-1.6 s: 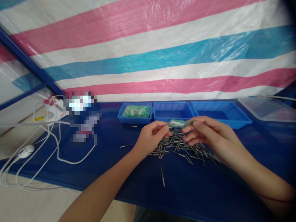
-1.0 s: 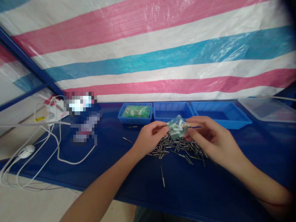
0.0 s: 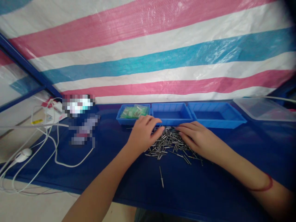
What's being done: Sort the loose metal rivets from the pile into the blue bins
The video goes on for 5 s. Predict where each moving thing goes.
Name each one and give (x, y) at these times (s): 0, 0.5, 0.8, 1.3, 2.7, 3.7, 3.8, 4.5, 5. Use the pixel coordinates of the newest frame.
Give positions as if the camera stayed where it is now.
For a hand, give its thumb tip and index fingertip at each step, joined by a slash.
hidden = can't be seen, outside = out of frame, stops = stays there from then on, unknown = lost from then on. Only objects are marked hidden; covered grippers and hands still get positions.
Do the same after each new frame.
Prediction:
small green plastic packet: hidden (174, 133) (174, 133) (175, 134) (178, 128) (175, 125) (177, 128) (142, 103) (131, 111)
left hand: (162, 128)/(161, 122) (175, 144)/(174, 139) (176, 145)/(176, 137) (175, 145)/(173, 140) (170, 132)/(171, 132) (165, 127)/(168, 124) (165, 127)/(168, 125) (135, 108)/(135, 105) (125, 110)/(127, 109)
right hand: (183, 134)/(175, 131) (179, 135)/(174, 131) (178, 134)/(174, 130) (177, 136)/(174, 129) (180, 132)/(180, 125) (187, 125)/(182, 127) (189, 123)/(182, 125) (191, 124)/(190, 113) (185, 128)/(184, 118)

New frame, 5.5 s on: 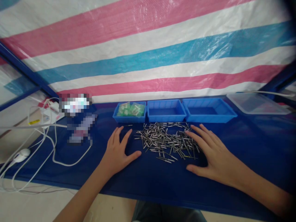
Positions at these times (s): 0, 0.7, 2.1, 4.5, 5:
pile of metal rivets: (166, 141) (171, 136) (161, 141) stops
left hand: (137, 150)/(130, 130) (153, 149)/(144, 127) (164, 145)/(164, 133) (158, 143)/(161, 144) (157, 143)/(161, 144)
right hand: (186, 164)/(186, 133) (179, 164)/(174, 130) (164, 152)/(162, 138) unknown

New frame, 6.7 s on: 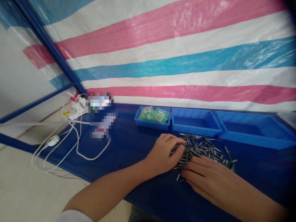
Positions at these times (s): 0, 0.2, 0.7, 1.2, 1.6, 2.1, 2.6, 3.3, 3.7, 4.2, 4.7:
single metal rivet: hidden hidden hidden hidden hidden hidden hidden (194, 148) (192, 145) (208, 118) (186, 119)
left hand: (183, 148)/(187, 145) (184, 147)/(188, 146) (192, 153)/(191, 150) (189, 147)/(188, 148) (188, 146)/(189, 145) (184, 144)/(184, 144) (183, 147)/(187, 148) (195, 152)/(195, 149) (191, 147)/(193, 146) (196, 160)/(197, 152) (194, 162)/(190, 160)
right hand: (188, 173)/(187, 182) (191, 172)/(185, 180) (193, 154)/(188, 150) (191, 152)/(184, 149) (194, 150)/(189, 150) (197, 148)/(194, 150) (197, 155)/(196, 157) (195, 146)/(193, 154) (196, 145)/(192, 148) (210, 126)/(208, 124) (195, 156)/(194, 160)

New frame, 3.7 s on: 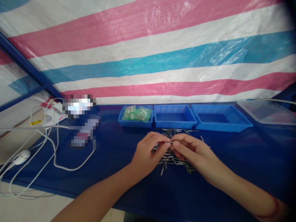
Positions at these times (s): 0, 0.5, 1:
single metal rivet: (169, 142) (182, 114) (165, 117)
left hand: (169, 145)/(170, 143) (175, 155)/(175, 148) (174, 158)/(171, 156)
right hand: (172, 142)/(170, 145) (184, 122)/(183, 120) (174, 152)/(174, 155)

